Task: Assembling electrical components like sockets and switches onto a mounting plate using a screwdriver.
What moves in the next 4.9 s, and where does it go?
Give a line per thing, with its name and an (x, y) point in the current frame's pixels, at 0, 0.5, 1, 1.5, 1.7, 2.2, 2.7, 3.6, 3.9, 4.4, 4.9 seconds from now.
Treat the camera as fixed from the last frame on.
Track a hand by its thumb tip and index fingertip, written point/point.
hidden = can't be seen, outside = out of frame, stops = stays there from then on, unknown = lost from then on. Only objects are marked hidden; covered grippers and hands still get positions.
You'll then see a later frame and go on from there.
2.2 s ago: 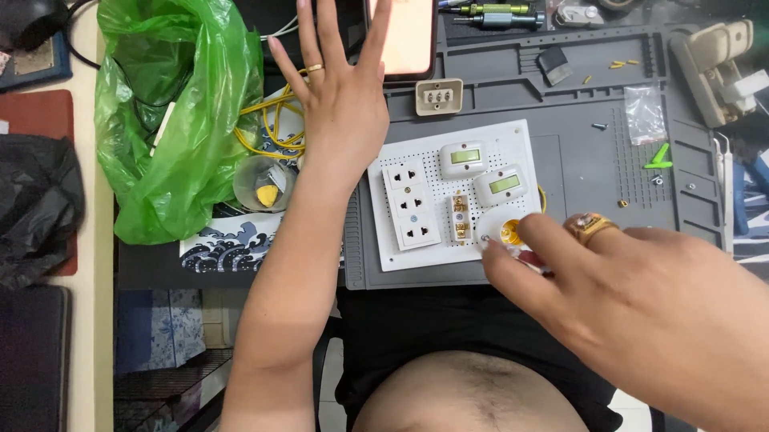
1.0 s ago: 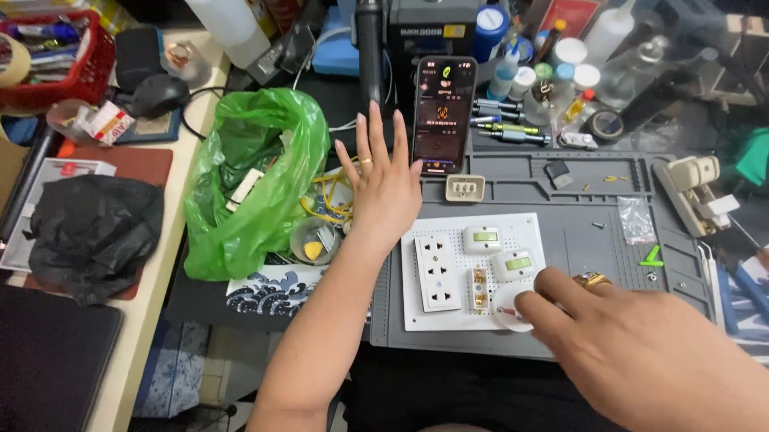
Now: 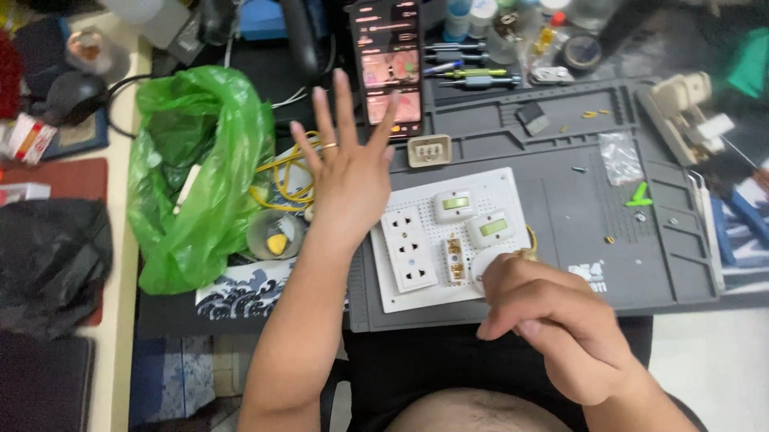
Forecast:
red-handled tester screwdriver: (503, 291) (511, 292) (533, 292) (537, 288) (537, 290) (538, 293) (540, 299) (545, 309) stops
left hand: (385, 152)/(397, 90) (379, 154)/(386, 86) (398, 156)/(391, 92) (406, 158)/(393, 94) (410, 157)/(391, 92) (424, 127)/(387, 65) (437, 120)/(414, 63) (420, 141)/(394, 85) (422, 137)/(395, 81) (422, 135)/(385, 76) (422, 138)/(385, 78)
right hand: (525, 316)/(486, 334) (538, 307)/(508, 300) (547, 306)/(520, 282) (516, 299)/(545, 265) (515, 298)/(543, 272) (519, 298)/(544, 274) (517, 306)/(542, 285) (523, 314)/(552, 289) (521, 313)/(549, 291) (520, 312)/(547, 299) (522, 310)/(550, 299)

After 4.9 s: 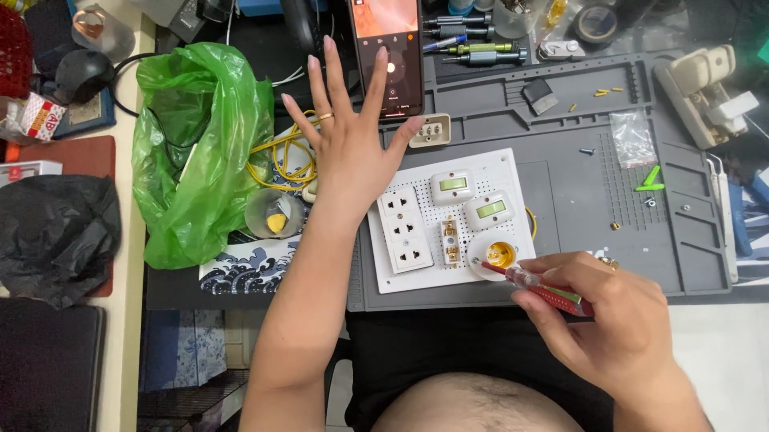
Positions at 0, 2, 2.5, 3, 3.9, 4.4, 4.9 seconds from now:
red-handled tester screwdriver: (542, 288) hidden hidden (493, 272) (511, 240) (508, 236) (504, 232)
left hand: (421, 114)/(383, 51) (426, 88)/(377, 16) (417, 76)/(361, 11) (407, 82)/(328, 12) (400, 88)/(326, 17) (401, 105)/(327, 21) (410, 101)/(348, 21)

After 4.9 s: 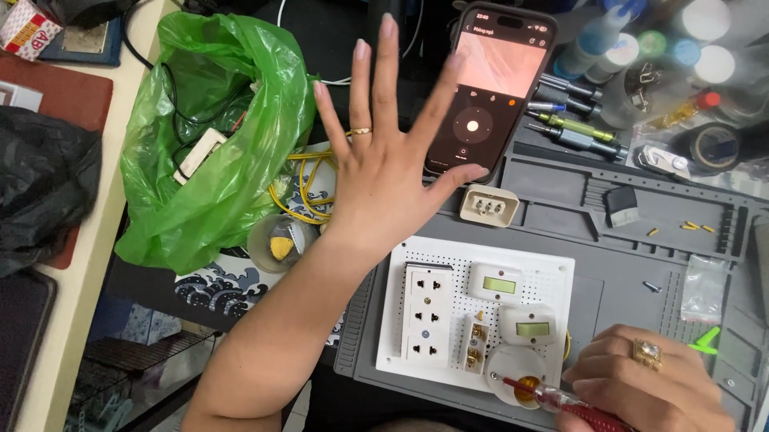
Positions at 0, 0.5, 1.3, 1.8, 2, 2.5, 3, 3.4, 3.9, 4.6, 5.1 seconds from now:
left hand: (489, 172)/(457, 63) (526, 196)/(501, 79) (532, 192)/(501, 74) (519, 181)/(495, 77) (518, 166)/(488, 62) (527, 192)/(503, 87) (492, 186)/(468, 75) (468, 185)/(432, 60) (466, 175)/(429, 56) (470, 166)/(431, 53) (468, 178)/(431, 55)
right hand: (540, 408)/(575, 399) (542, 399)/(568, 396) (547, 399)/(567, 389) (543, 396)/(564, 388) (542, 396)/(564, 389) (543, 395)/(563, 385) (543, 401)/(562, 392) (541, 400)/(566, 391) (543, 400)/(564, 392) (543, 393)/(567, 387) (541, 390)/(568, 386)

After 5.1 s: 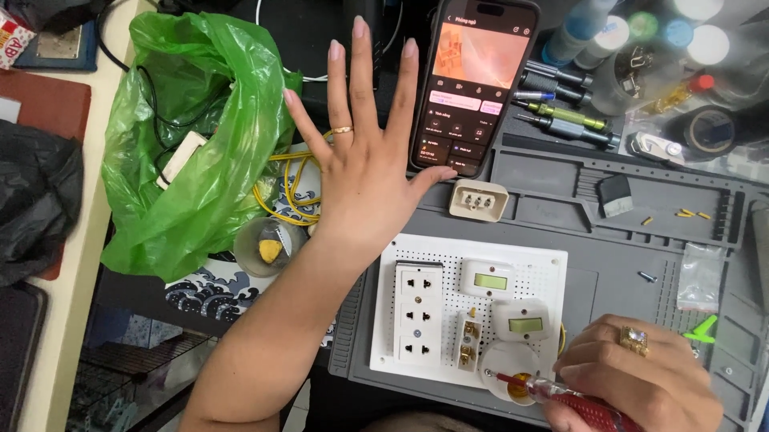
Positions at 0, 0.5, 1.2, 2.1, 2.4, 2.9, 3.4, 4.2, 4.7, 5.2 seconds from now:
red-handled tester screwdriver: (572, 400) (571, 418) outside outside outside outside outside outside outside outside
white mounting plate with sockets and switches: (467, 314) (467, 314) (441, 330) (448, 338) (450, 343) (456, 345) (448, 335) stops
left hand: (457, 173)/(410, 48) (467, 178)/(413, 49) (513, 306)/(530, 269) (503, 325)/(527, 281) (502, 334)/(529, 290) (505, 334)/(541, 294) (503, 335)/(539, 294) (500, 335)/(540, 291) (500, 338)/(538, 290) (504, 343)/(536, 290)
right hand: (532, 391)/(560, 385) outside/(589, 397) outside outside outside outside outside outside outside outside

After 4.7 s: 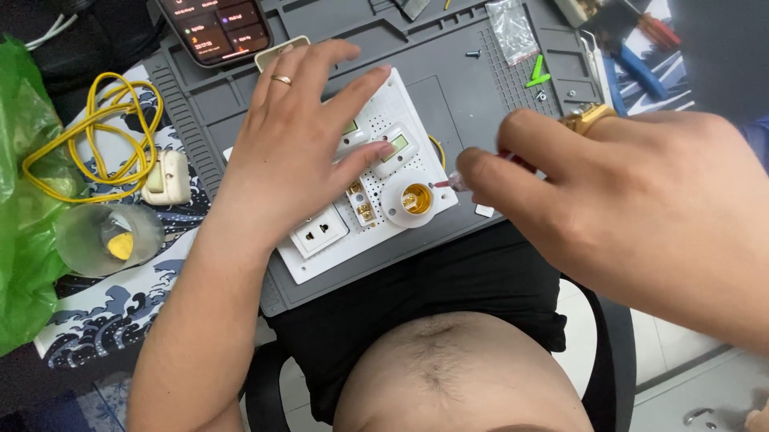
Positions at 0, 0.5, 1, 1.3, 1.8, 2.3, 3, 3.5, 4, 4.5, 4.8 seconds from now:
red-handled tester screwdriver: (461, 181) (479, 193) (446, 184) (465, 187) (589, 187) (530, 217) (569, 231) (532, 221) (485, 209) (454, 246) (453, 257)
white mounting plate with sockets and switches: (342, 175) (342, 174) (344, 175) (354, 170) (386, 154) (375, 170) (400, 197) (395, 194) (388, 182) stops
small white fuse cover: (484, 209) (484, 209) (484, 209) (484, 209) (484, 209) (501, 200) (517, 217) (566, 153) (429, 173) (412, 191) (416, 199)
left hand: (384, 147)/(380, 72) (389, 147)/(383, 78) (389, 148)/(383, 78) (391, 151)/(382, 78) (397, 251)/(372, 114) (392, 227)/(354, 112) (427, 243)/(378, 156) (403, 248)/(357, 206) (396, 242)/(358, 200) stops
right hand: (520, 160)/(506, 177) (537, 174)/(495, 198) (529, 188)/(523, 188) (501, 187)/(528, 182) (567, 187)/(559, 171) (501, 220)/(511, 180) (535, 225)/(526, 215) (579, 163)/(576, 154) (439, 165)/(443, 172) (439, 197)/(423, 207) (428, 216)/(422, 221)

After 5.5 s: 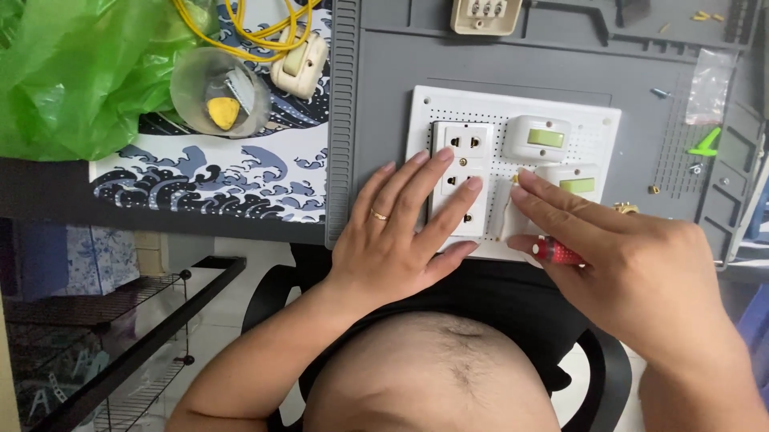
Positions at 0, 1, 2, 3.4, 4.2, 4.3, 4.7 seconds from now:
red-handled tester screwdriver: (559, 252) (545, 256) (536, 280) (531, 236) (545, 237) (542, 244) (561, 245)
right hand: (534, 230)/(519, 191) (521, 247)/(516, 196) (513, 247)/(518, 225) (512, 242)/(517, 184) (529, 245)/(519, 181) (525, 247)/(521, 184) (506, 244)/(520, 191)

